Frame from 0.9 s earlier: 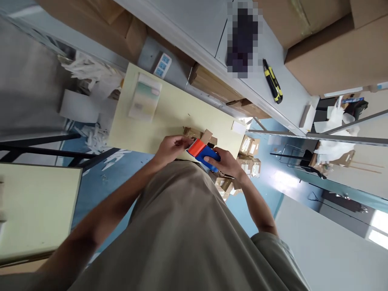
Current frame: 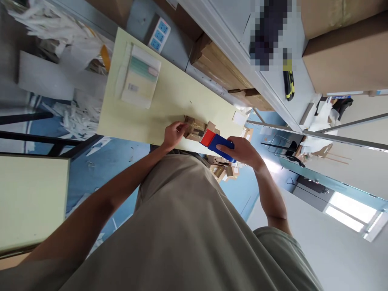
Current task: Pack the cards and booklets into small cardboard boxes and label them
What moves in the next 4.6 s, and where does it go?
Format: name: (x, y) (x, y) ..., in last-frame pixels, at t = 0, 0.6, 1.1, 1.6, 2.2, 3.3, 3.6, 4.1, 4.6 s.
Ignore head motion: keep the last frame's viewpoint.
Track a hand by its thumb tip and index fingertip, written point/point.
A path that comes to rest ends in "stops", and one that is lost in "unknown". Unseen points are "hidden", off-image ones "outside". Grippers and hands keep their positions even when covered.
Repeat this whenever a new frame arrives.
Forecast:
orange and blue tape dispenser: (218, 145) (216, 146) (228, 145) (222, 142) (222, 141) (226, 141) (233, 143) (246, 140) (283, 129)
small cardboard box: (200, 131) (203, 133) (205, 132) (205, 133) (201, 131) (206, 134) (206, 135) (211, 133) (210, 134)
left hand: (188, 124)/(186, 127) (196, 139)/(201, 127) (196, 134)/(201, 131) (197, 135)/(197, 127) (192, 126)/(188, 128) (197, 129)/(193, 130) (197, 130)/(193, 131) (202, 127)/(196, 132) (249, 121)/(247, 117)
right hand: (214, 145)/(226, 150) (212, 147)/(224, 150) (223, 146)/(233, 149) (218, 141)/(224, 141) (219, 141)/(221, 139) (223, 144)/(223, 143) (231, 145)/(233, 145) (243, 144)/(245, 144) (279, 136)/(281, 130)

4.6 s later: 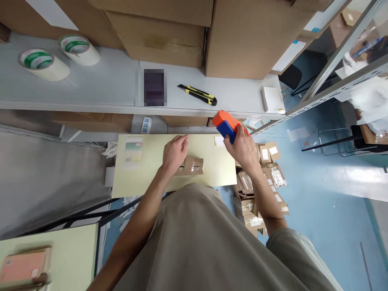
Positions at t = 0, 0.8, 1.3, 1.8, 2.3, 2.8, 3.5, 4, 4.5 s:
orange and blue tape dispenser: (228, 127) (229, 91) stops
small cardboard box: (190, 166) (190, 166) (188, 165) (185, 166) (177, 161) (177, 165) (179, 154) (180, 153) (181, 157)
left hand: (187, 139)/(192, 137) (167, 163)/(166, 159) (176, 168)/(176, 165) (170, 166)/(171, 168) (159, 164)/(162, 169) (161, 174)/(162, 173) (166, 164)/(165, 162) (169, 158)/(167, 158) (173, 168)/(174, 161)
right hand: (228, 135)/(234, 128) (209, 150)/(213, 145) (202, 164)/(202, 165) (199, 165)/(199, 164) (194, 166)/(196, 165) (195, 173)/(193, 173) (194, 164)/(195, 160) (191, 156)/(192, 155) (189, 158)/(190, 149)

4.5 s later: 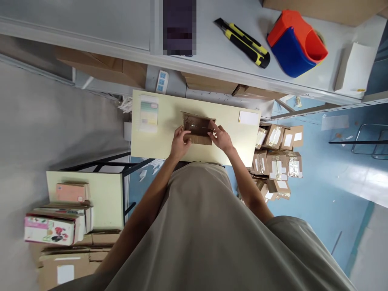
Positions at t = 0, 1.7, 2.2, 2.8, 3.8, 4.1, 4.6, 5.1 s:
pastel card packet in clear wrap: (149, 114) (153, 114) (157, 130) (182, 116) (202, 127) (204, 127) (197, 130) (199, 127)
left hand: (188, 139)/(190, 132) (152, 126)/(151, 120) (147, 124)/(152, 121) (172, 122)/(172, 119) (192, 127)/(200, 125) (196, 129)/(204, 126) (189, 131)/(192, 126) (190, 130)/(192, 129)
right hand: (208, 132)/(209, 121) (150, 121)/(155, 123) (156, 133)/(162, 133) (208, 131)/(201, 126) (210, 134)/(210, 121) (211, 132)/(211, 121) (211, 134)/(216, 121) (207, 134)/(212, 121)

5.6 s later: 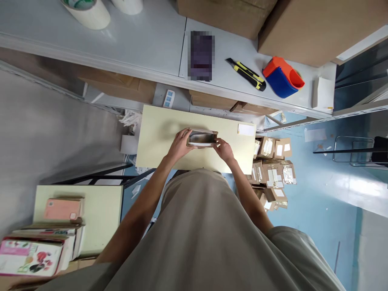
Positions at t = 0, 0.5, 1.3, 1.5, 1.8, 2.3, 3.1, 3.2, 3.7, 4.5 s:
orange and blue tape dispenser: (283, 78) (283, 78) (283, 78) (283, 78) (280, 78) (264, 109) (206, 147) (203, 149) (194, 158) (204, 148)
left hand: (194, 145)/(193, 131) (191, 141)/(193, 137) (217, 127)/(220, 124) (243, 108)/(248, 105) (271, 97)/(276, 94) (246, 126)/(246, 122) (195, 145)/(198, 144) (185, 137)/(194, 141) (184, 146)/(188, 147) (191, 138)/(191, 142)
right hand: (213, 144)/(213, 140) (217, 143)/(216, 139) (243, 128)/(243, 130) (268, 105)/(265, 107) (282, 81)/(283, 76) (261, 120)/(261, 118) (201, 154)/(207, 150) (198, 158)/(205, 153) (190, 165)/(202, 161) (195, 149)/(213, 153)

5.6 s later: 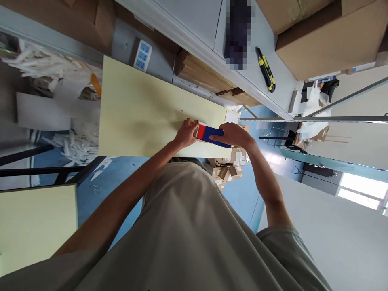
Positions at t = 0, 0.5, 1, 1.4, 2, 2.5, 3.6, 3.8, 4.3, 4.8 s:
orange and blue tape dispenser: (213, 136) (222, 139) (216, 138) (218, 139) (227, 142) (224, 142) (281, 86) (282, 89) stops
small cardboard box: (201, 132) (203, 132) (204, 134) (203, 133) (205, 133) (207, 133) (240, 140) (240, 140) (209, 134) (208, 134)
left hand: (200, 138)/(201, 125) (196, 135)/(199, 127) (196, 131)/(194, 127) (193, 129)/(191, 126) (193, 130)/(191, 127) (195, 130)/(193, 126) (273, 119)/(272, 116) (225, 123)/(227, 118) (195, 131)/(192, 128) (194, 132)/(193, 128)
right hand: (208, 138)/(220, 139) (215, 140)/(225, 141) (214, 140)/(217, 138) (216, 141)/(216, 137) (225, 143)/(227, 141) (222, 145)/(222, 143) (282, 92)/(280, 85) (273, 112)/(270, 104) (215, 137)/(215, 137) (219, 137)/(216, 139)

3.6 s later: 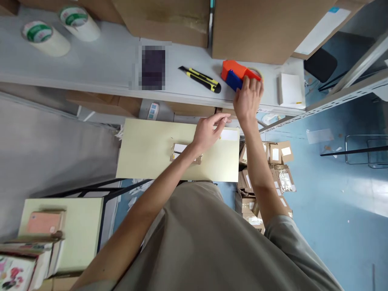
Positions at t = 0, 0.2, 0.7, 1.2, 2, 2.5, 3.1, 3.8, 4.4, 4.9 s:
white shipping label: (229, 134) (229, 134) (229, 134) (229, 134) (229, 134) (229, 134) (227, 134) (230, 134) (243, 135) (242, 135)
left hand: (226, 119)/(230, 116) (190, 139)/(193, 134) (177, 153)/(175, 150) (176, 153)/(176, 150) (173, 155)/(175, 151) (214, 141)/(216, 138) (219, 143)/(220, 139) (226, 136)/(225, 138) (234, 146)/(236, 135) (233, 148)/(236, 136)
right hand: (242, 84)/(243, 77) (233, 111)/(235, 103) (200, 156)/(203, 156) (204, 156)/(203, 158) (214, 157)/(211, 157) (234, 140)/(235, 140) (232, 140)/(234, 139) (227, 139)/(232, 131) (245, 135)/(244, 134) (247, 137)/(243, 139)

